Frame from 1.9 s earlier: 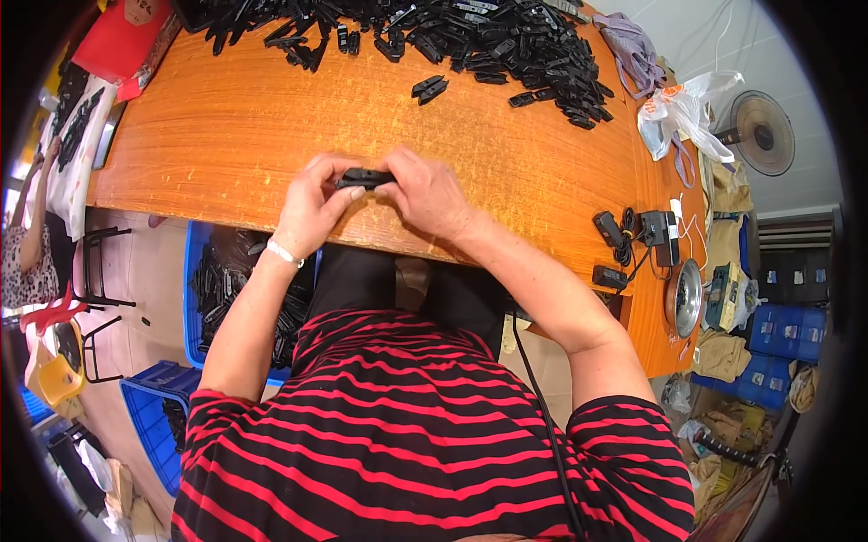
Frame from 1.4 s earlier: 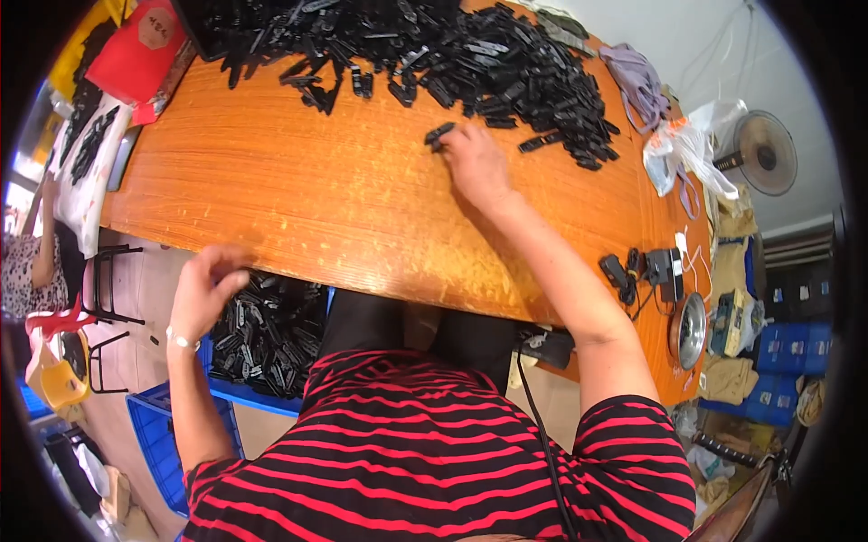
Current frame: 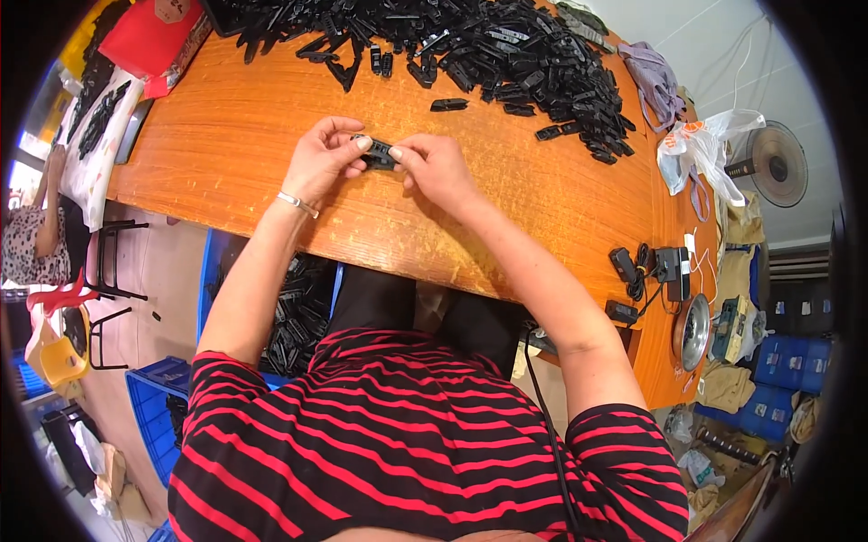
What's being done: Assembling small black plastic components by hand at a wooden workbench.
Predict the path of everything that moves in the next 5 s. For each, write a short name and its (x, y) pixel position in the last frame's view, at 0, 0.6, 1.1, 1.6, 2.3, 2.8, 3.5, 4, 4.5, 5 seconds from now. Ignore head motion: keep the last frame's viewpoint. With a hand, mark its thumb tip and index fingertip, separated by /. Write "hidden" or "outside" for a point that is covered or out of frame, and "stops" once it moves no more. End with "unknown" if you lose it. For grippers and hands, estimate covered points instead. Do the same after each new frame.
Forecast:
black plastic clip base: (449, 104) (449, 104) (449, 104) (454, 103) (375, 160) (373, 162) (378, 163) (373, 168) hidden hidden
black slotted plastic strip: (338, 75) (338, 75) (338, 75) (338, 75) (334, 97) (373, 147) (378, 153) (373, 161) hidden hidden
black plastic clip base: (419, 75) (419, 75) (419, 75) (419, 75) (419, 75) (419, 75) (419, 75) (419, 75) (418, 73) (391, 112)
left hand: (367, 135)/(358, 128) (368, 147)/(359, 148) (365, 151)/(352, 153) (285, 157)/(285, 151) (325, 103)/(320, 95) (362, 138)/(357, 138) (366, 145)/(358, 148) (358, 161)/(345, 162) (329, 101)/(322, 93) (347, 95)/(343, 85)
right hand: (390, 149)/(390, 157) (389, 154)/(402, 164) (389, 157)/(410, 171) (459, 115)/(464, 101) (382, 149)/(384, 139) (388, 134)/(386, 139) (393, 147)/(398, 151) (385, 161)/(392, 164) (418, 91)/(428, 81) (398, 123)/(406, 109)

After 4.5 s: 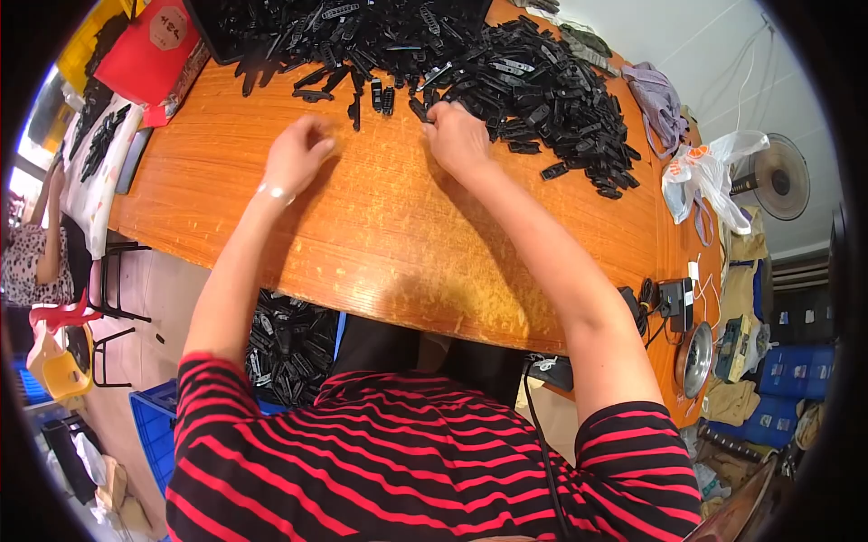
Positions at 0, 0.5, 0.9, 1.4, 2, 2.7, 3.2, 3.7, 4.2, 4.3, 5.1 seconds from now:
black plastic clip base: (419, 110) (392, 150) (379, 193) (377, 193) (378, 194) hidden hidden hidden hidden hidden hidden
black slotted plastic strip: (354, 112) (355, 125) (362, 175) (379, 182) (378, 187) hidden hidden hidden hidden hidden hidden
black plastic clip base: hidden (432, 101) (432, 101) (432, 101) (432, 101) (432, 101) (421, 120) (419, 138) (379, 197) stops
black slotted plastic strip: (377, 95) (377, 95) (377, 95) (377, 95) (377, 95) (377, 95) (382, 109) (365, 159) (346, 162) (348, 162) (381, 193)
black plastic clip base: (388, 100) (388, 100) (388, 100) (388, 100) (388, 100) (388, 100) (393, 112) (392, 139) stops
left hand: (328, 139)/(321, 130) (347, 130)/(343, 119) (360, 165)/(363, 151) (367, 173)/(362, 177) (366, 179)/(355, 180) (296, 198)/(293, 190) (361, 113)/(384, 94) (357, 163)/(359, 146) (339, 166)/(334, 160) (342, 164)/(337, 160) (367, 182)/(363, 184)
right hand: (419, 128)/(429, 117) (400, 160)/(407, 145) (385, 167)/(396, 155) (389, 172)/(394, 177) (386, 185)/(405, 189) (415, 161)/(428, 160) (430, 118)/(418, 108) (420, 146)/(430, 137) (397, 187)/(399, 187) (388, 180)/(388, 177) (390, 187)/(403, 192)

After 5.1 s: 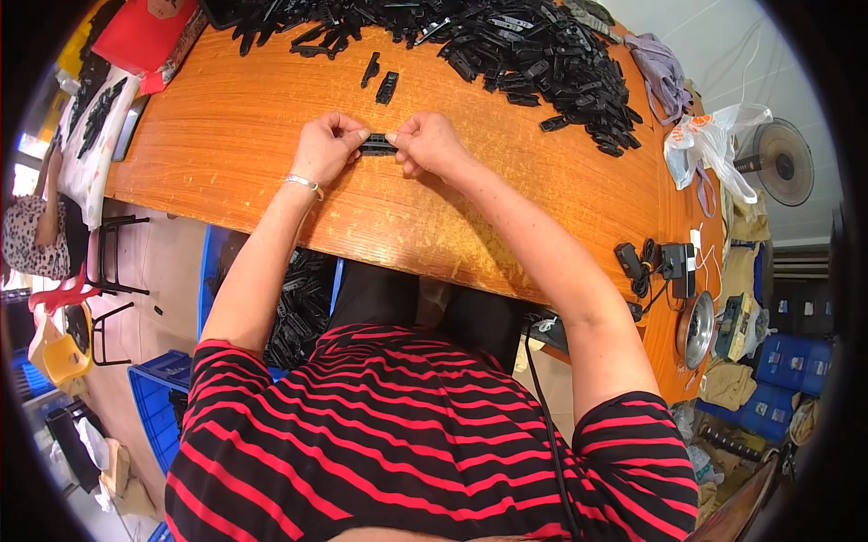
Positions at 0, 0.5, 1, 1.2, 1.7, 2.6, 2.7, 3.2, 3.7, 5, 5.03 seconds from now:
black plastic clip base: (387, 88) (387, 88) (387, 88) (391, 87) (371, 119) (378, 128) (378, 129) (379, 125) (302, 230) hidden hidden
black slotted plastic strip: (369, 69) (369, 69) (369, 69) (369, 69) (369, 78) (380, 119) (379, 120) (380, 117) (301, 224) hidden hidden
heap of black plastic parts: (467, 35) (467, 35) (467, 35) (467, 35) (467, 35) (467, 35) (467, 35) (467, 35) (467, 35) (438, 29) (436, 30)
left hand: (364, 131)/(360, 133) (366, 141)/(357, 142) (297, 205)/(289, 207) (319, 124)/(310, 123) (366, 87)/(357, 76) (368, 110)/(362, 112) (367, 111)/(360, 112) (369, 112)/(360, 114) (286, 231)/(285, 227) outside outside
right hand: (387, 135)/(400, 141) (385, 141)/(404, 154) (362, 192)/(377, 191) (400, 109)/(396, 100) (372, 127)/(379, 112) (391, 115)/(399, 120) (390, 116)/(399, 122) (391, 119)/(404, 131) (328, 195)/(333, 198) outside outside

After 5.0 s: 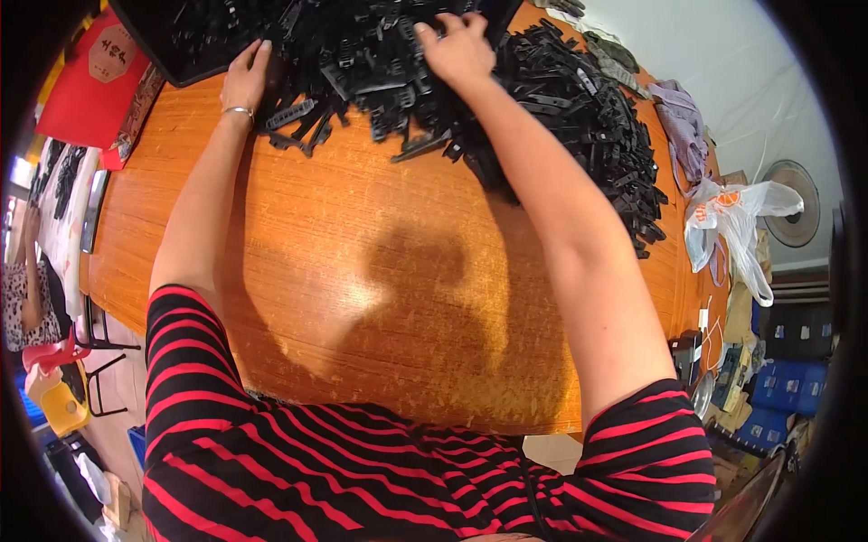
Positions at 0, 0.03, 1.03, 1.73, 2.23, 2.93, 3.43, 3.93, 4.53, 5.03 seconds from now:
heap of black plastic parts: (441, 88) (438, 90) (408, 129) (430, 141) (433, 159) (424, 157) (410, 163) (400, 165) (411, 192) (451, 289)
large black plastic tray: (312, 34) (312, 34) (346, 33) (327, 23) (341, 24) outside outside outside hidden hidden
left hand: (259, 43)/(247, 38) (263, 44)/(251, 39) (286, 76)/(286, 70) (287, 77)/(279, 75) (207, 72)/(189, 63) (290, 55)/(274, 51) (188, 91)/(195, 83) (196, 95)/(188, 94) (221, 116)/(215, 101) (339, 313)/(340, 291)
right hand: (415, 26)/(439, 15) (407, 30)/(431, 19) (502, 29)/(503, 24) (500, 121)/(495, 97) (461, 5)/outside (404, 36)/(415, 19) (398, 74)/(392, 58) (397, 74)/(392, 63) (351, 86)/(352, 69) (441, 287)/(452, 273)

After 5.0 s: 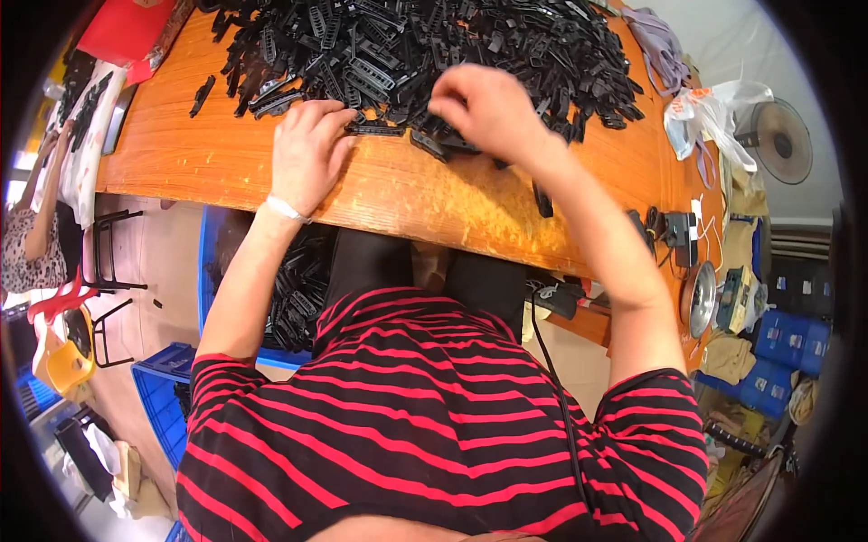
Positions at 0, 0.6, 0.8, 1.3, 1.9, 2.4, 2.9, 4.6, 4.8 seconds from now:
black slotted plastic strip: (377, 130) (384, 140) (369, 131) (336, 127) (378, 154) (377, 143) (375, 147) hidden hidden
black plastic clip base: (429, 145) (421, 135) (406, 154) (375, 159) (382, 162) (373, 152) (373, 155) hidden hidden
left hand: (348, 137)/(351, 111) (364, 142)/(358, 135) (356, 137)/(346, 132) (331, 131)/(322, 130) (354, 145)/(351, 140) (367, 120)/(359, 121) (362, 130)/(355, 133) (312, 155)/(314, 150) (330, 153)/(331, 150)
right hand: (435, 102)/(444, 94) (422, 142)/(435, 133) (409, 158)/(422, 152) (392, 168)/(391, 151) (399, 148)/(385, 144) (386, 144)/(398, 154) (384, 148)/(399, 157) (359, 132)/(359, 116) (371, 145)/(372, 138)

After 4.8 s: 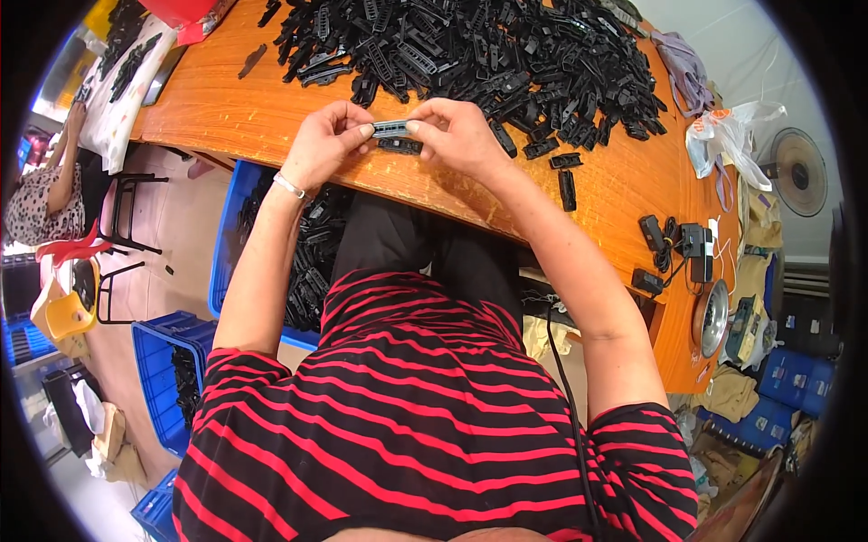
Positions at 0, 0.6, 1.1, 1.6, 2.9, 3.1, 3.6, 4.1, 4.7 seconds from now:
black slotted plastic strip: (391, 129) (402, 138) (404, 141) hidden hidden hidden hidden hidden hidden
black slotted plastic strip: hidden hidden hidden hidden (372, 128) (397, 117) (406, 142) stops
left hand: (370, 126)/(372, 123) (386, 126)/(379, 130) (392, 133)/(379, 136) (277, 185)/(271, 187) (391, 148)/(392, 149) (387, 128)/(385, 123) (393, 126)/(386, 129) (394, 134)/(384, 139) (397, 125)/(387, 133)
right hand: (410, 122)/(411, 118) (415, 134)/(423, 139) (415, 140)/(434, 141) (469, 145)/(484, 137) (392, 134)/(387, 124) (416, 123)/(411, 121) (416, 138)/(427, 145) (416, 144)/(431, 150) (419, 137)/(428, 148)

